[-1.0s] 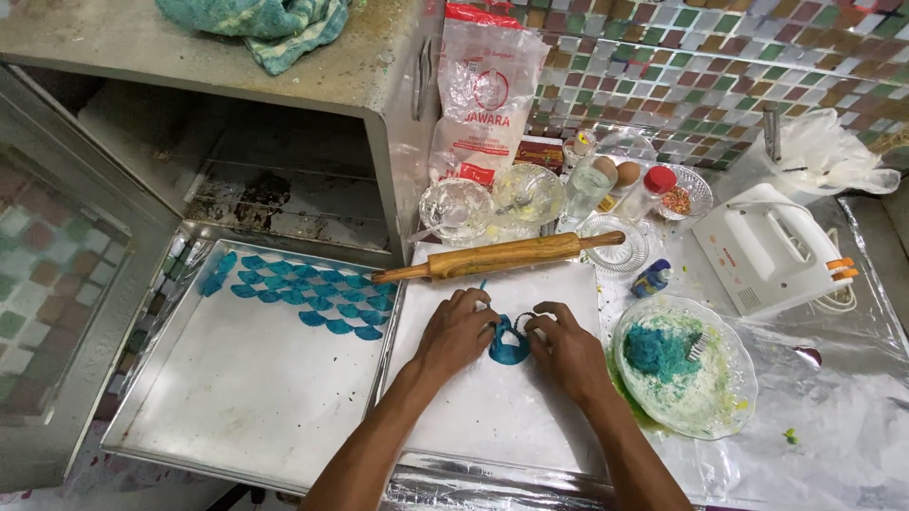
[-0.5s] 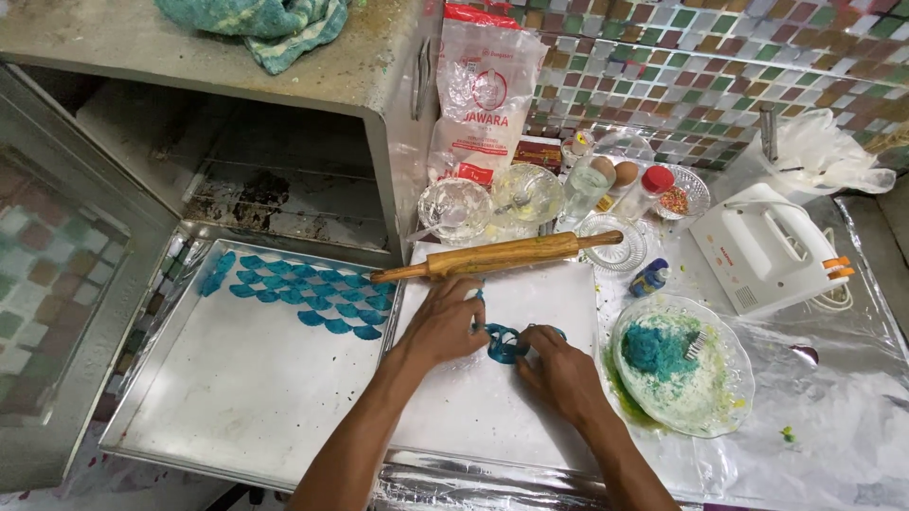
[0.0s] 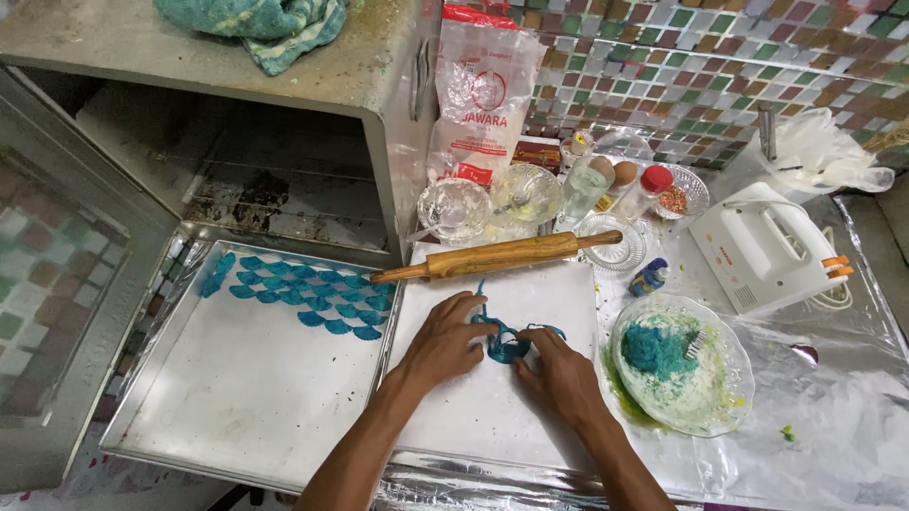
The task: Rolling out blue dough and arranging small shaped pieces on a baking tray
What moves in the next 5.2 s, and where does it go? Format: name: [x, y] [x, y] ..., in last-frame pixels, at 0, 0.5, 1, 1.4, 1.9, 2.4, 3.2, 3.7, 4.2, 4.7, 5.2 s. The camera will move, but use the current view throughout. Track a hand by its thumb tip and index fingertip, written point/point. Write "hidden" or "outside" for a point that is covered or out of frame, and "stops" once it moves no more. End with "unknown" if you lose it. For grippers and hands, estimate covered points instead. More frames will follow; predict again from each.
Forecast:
left hand: [476, 348]/[494, 331] [477, 353]/[472, 356] [494, 343]/[472, 340] [491, 335]/[472, 335] [493, 335]/[472, 329] [498, 343]/[471, 343] [495, 348]/[471, 354] [495, 350]/[468, 342] [489, 345]/[468, 341] [486, 335]/[468, 341] [477, 351]/[484, 345]

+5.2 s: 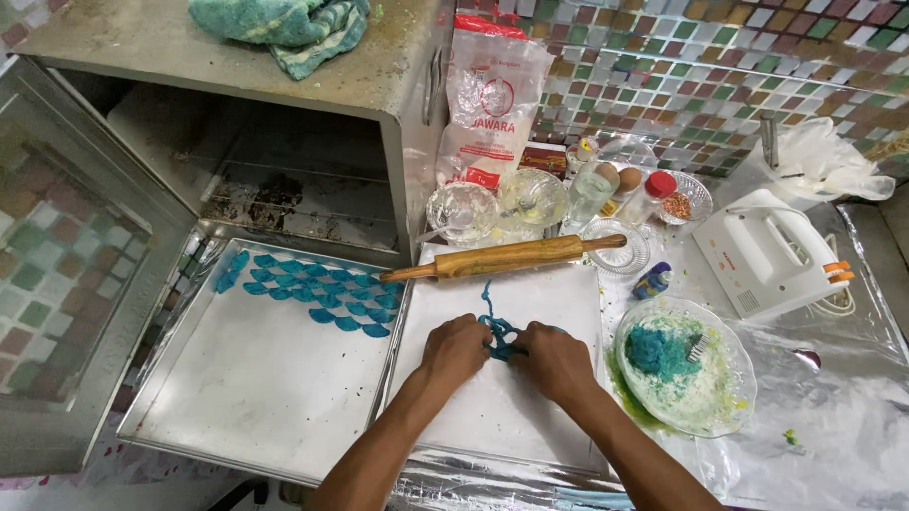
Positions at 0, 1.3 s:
small metal ring cutter: [514, 341] [533, 335]
right hand: [526, 357]/[519, 353] [532, 350]/[534, 326]

